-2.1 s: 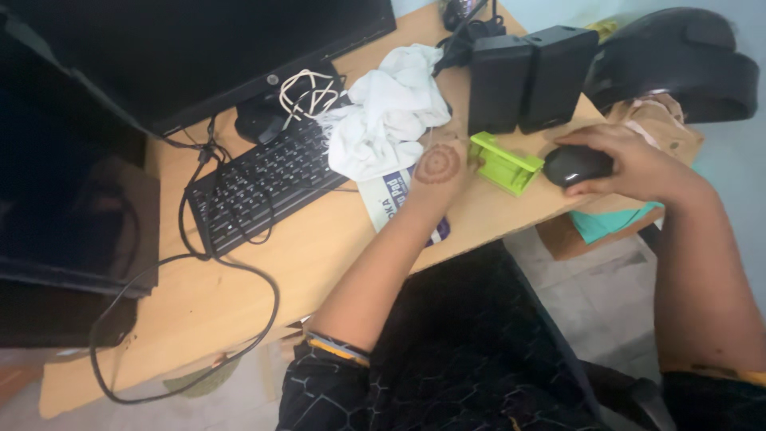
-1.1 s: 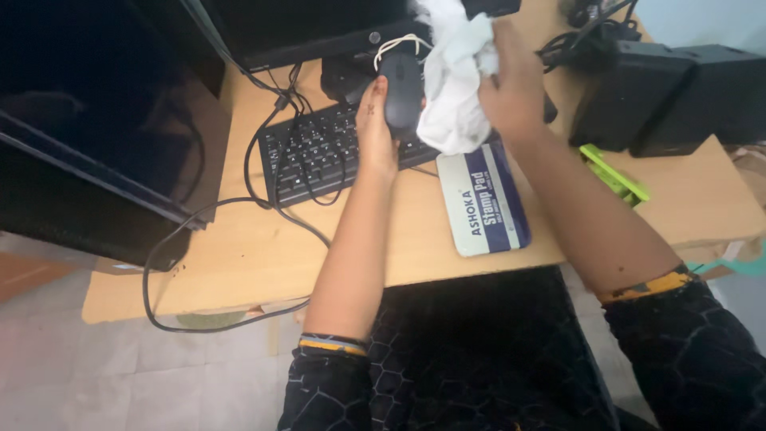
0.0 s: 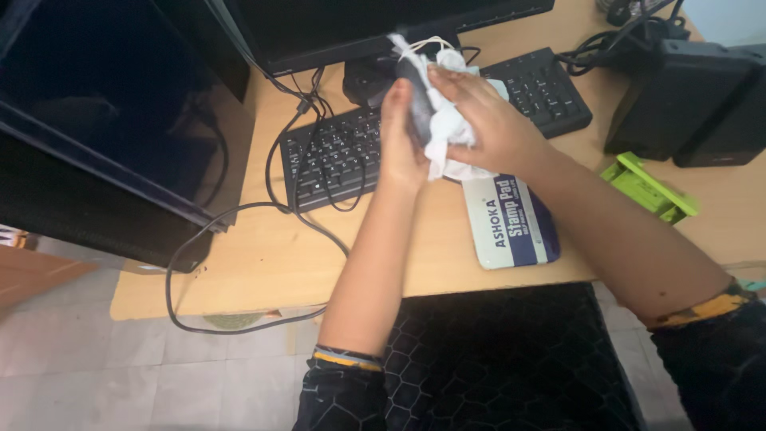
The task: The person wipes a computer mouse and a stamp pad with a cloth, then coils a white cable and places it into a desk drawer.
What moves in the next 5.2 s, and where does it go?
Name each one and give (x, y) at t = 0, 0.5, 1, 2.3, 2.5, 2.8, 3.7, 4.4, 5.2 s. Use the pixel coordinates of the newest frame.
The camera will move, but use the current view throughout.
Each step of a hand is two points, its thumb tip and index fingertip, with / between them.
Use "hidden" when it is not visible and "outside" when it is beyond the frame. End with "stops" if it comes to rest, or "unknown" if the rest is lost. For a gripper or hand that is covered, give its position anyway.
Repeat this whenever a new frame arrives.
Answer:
black computer mouse: (415, 101) (462, 69) (476, 77) (453, 85) (446, 86) (440, 75) (435, 90) (429, 96) (410, 88)
white cloth: (455, 117) (492, 104) (489, 117) (480, 135) (479, 139) (480, 137) (469, 134) (463, 142) (468, 116)
left hand: (393, 89)/(416, 75) (462, 100)/(442, 63) (464, 107)/(462, 63) (476, 151)/(441, 65) (462, 144)/(432, 69) (432, 106)/(433, 73) (413, 109)/(417, 72) (402, 103)/(413, 78) (421, 101)/(401, 76)
right hand: (443, 153)/(433, 78) (491, 78)/(488, 55) (497, 80)/(499, 71) (470, 101)/(461, 65) (465, 123)/(453, 65) (461, 132)/(455, 50) (459, 122)/(457, 65) (453, 135)/(447, 83) (479, 101)/(485, 50)

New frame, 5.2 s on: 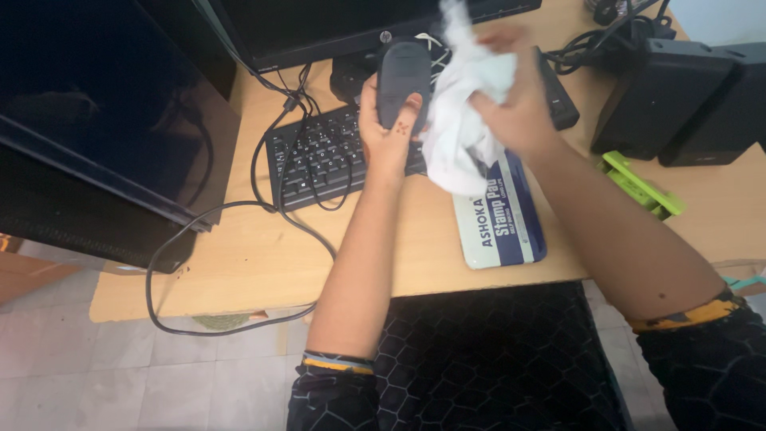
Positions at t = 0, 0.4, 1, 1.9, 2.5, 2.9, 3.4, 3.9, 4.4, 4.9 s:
black computer mouse: (403, 84) (426, 87) (426, 78) (422, 99) (416, 107) (419, 74) (402, 75) (428, 71) (411, 83) (504, 70)
white cloth: (462, 115) (473, 87) (457, 127) (462, 124) (456, 127) (479, 115) (487, 115) (458, 136) (465, 140) (449, 141)
left hand: (414, 98)/(394, 71) (436, 111)/(415, 68) (418, 107)/(381, 39) (433, 95)/(425, 72) (390, 94)/(416, 68) (359, 84)/(409, 51) (351, 83)/(391, 48) (406, 80)/(417, 46) (375, 84)/(406, 74) (489, 72)/(471, 27)
right hand: (474, 98)/(480, 45) (475, 100)/(493, 29) (451, 109)/(451, 50) (472, 105)/(447, 61) (449, 114)/(428, 60) (418, 142)/(390, 108) (437, 130)/(416, 78) (421, 135)/(452, 41) (456, 106)/(441, 75) (516, 94)/(541, 18)

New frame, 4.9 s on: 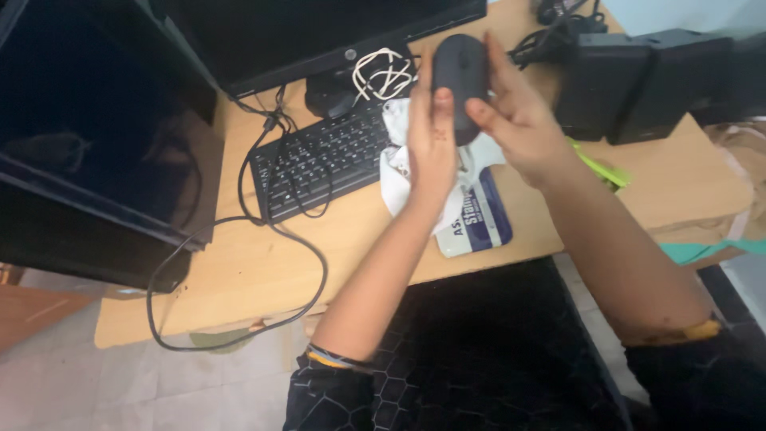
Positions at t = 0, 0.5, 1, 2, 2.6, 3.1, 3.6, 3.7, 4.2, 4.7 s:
black computer mouse: (460, 86) (636, 126) (655, 163) (647, 186) stops
white cloth: (419, 163) (419, 163) (419, 163) (436, 140) (461, 106) (450, 99) (429, 123) (439, 112) (436, 125) (438, 117)
blue and white Ashoka stamp pad tin: (472, 211) (472, 211) (472, 211) (454, 212) (385, 156) (347, 100) (366, 101) (367, 102) (378, 100) (390, 127)
left hand: (444, 90)/(426, 50) (647, 150)/(591, 110) (660, 202)/(628, 155) (465, 230)/(417, 196) (378, 190)/(350, 159) (297, 110)/(313, 104) (305, 118)/(336, 116) (303, 122)/(333, 116) (319, 123)/(347, 123) (336, 130)/(356, 126)
right hand: (471, 108)/(488, 39) (665, 123)/(662, 99) (681, 160)/(685, 145) (430, 194)/(444, 151) (480, 132)/(511, 91) (438, 76)/(457, 33) (379, 180)/(349, 160) (400, 155)/(366, 135) (381, 186)/(357, 164) (398, 160)/(373, 123)

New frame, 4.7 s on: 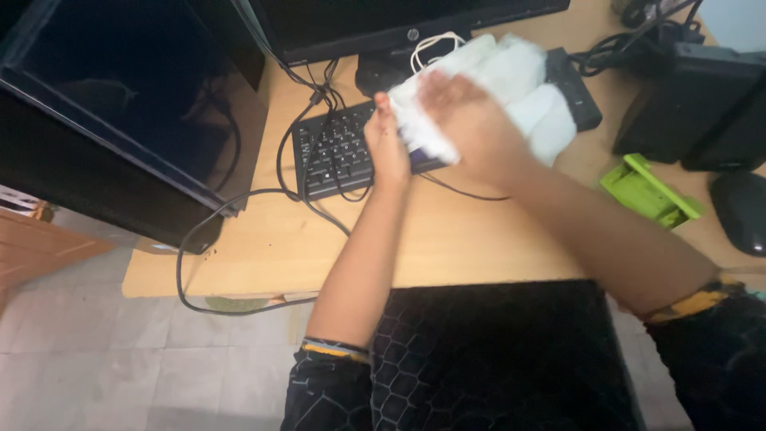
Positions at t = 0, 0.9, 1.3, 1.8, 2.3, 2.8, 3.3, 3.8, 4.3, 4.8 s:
white cloth: (496, 96) (491, 112) (488, 103) (486, 110) (504, 96) (475, 114) (478, 131) (503, 91) (484, 106) (466, 119)
blue and white Ashoka stamp pad tin: (438, 103) (402, 57) (398, 65) (432, 68) (456, 93) (373, 51) (386, 64) (405, 81) (393, 85) (426, 107)
left hand: (379, 101)/(401, 99) (360, 88)/(380, 56) (386, 78)/(381, 63) (393, 95)/(405, 84) (441, 108)/(433, 98) (351, 87)/(359, 75) (395, 82)/(375, 66) (305, 99)/(368, 66) (337, 104)/(374, 48) (382, 115)/(415, 74)
right hand: (446, 140)/(425, 94) (471, 87)/(484, 57) (486, 86)/(495, 44) (450, 151)/(416, 106) (486, 81)/(483, 34) (425, 152)/(395, 121) (443, 114)/(447, 96) (468, 96)/(452, 62) (435, 143)/(417, 101) (454, 129)/(427, 78)

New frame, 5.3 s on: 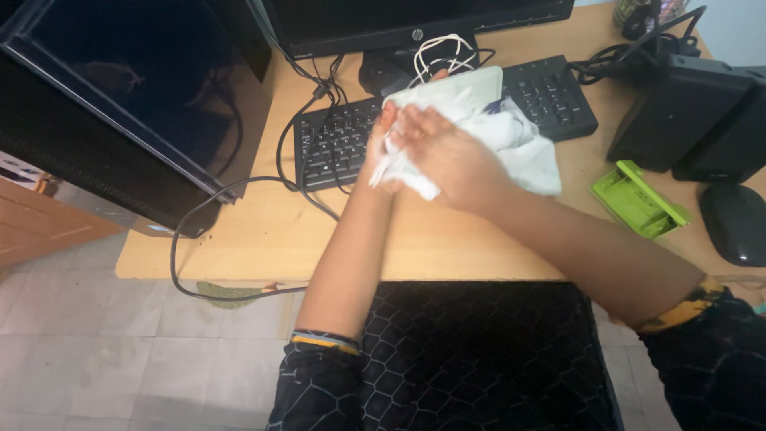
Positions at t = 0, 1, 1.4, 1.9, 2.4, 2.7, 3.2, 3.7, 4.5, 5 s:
white cloth: (483, 144) (465, 167) (474, 180) (474, 180) (474, 180) (474, 180) (474, 180) (474, 180) (474, 180) (485, 135)
blue and white Ashoka stamp pad tin: (448, 110) (381, 83) (431, 114) (447, 94) (447, 105) (459, 101) (455, 93) (444, 93) (369, 72) (384, 69)
left hand: (383, 104)/(439, 81) (308, 93)/(342, 63) (364, 75)/(412, 66) (440, 149)/(443, 117) (448, 141)/(451, 127) (450, 153)/(451, 135) (452, 146)/(453, 127) (438, 139)/(440, 115) (373, 84)/(372, 74) (369, 82)/(392, 74)
right hand: (417, 171)/(397, 135) (453, 192)/(430, 165) (457, 166)/(446, 69) (472, 142)/(481, 65) (536, 62)/(522, 58) (579, 26)/(539, 42) (561, 30)/(526, 46) (540, 49)/(504, 48) (469, 124)/(470, 104) (470, 112)/(483, 71)

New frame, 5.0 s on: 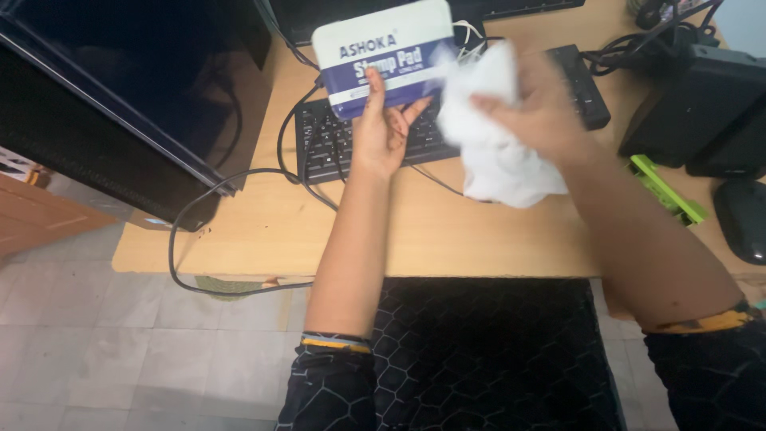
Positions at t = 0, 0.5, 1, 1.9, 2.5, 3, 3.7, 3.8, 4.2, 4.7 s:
white cloth: (493, 127) (509, 87) (476, 101) (483, 108) (504, 103) (470, 112) (472, 106) (477, 103) (477, 125) (660, 292)
blue and white Ashoka stamp pad tin: (385, 57) (431, 70) (411, 71) (407, 64) (443, 51) (455, 61) (419, 39) (427, 55) (412, 48) (539, 115)
left hand: (370, 71)/(393, 63) (376, 97)/(446, 94) (333, 91)/(412, 73) (426, 103)/(400, 64) (445, 91)/(434, 58) (411, 88)/(433, 72) (383, 78)/(398, 59) (393, 72)/(411, 54) (409, 79)/(408, 63) (517, 149)/(511, 112)
right hand: (476, 102)/(490, 59) (450, 125)/(461, 76) (436, 132)/(439, 87) (451, 126)/(473, 78) (484, 97)/(509, 54) (429, 153)/(428, 93) (440, 155)/(434, 97) (451, 149)/(448, 89) (459, 155)/(454, 95) (705, 253)/(696, 236)

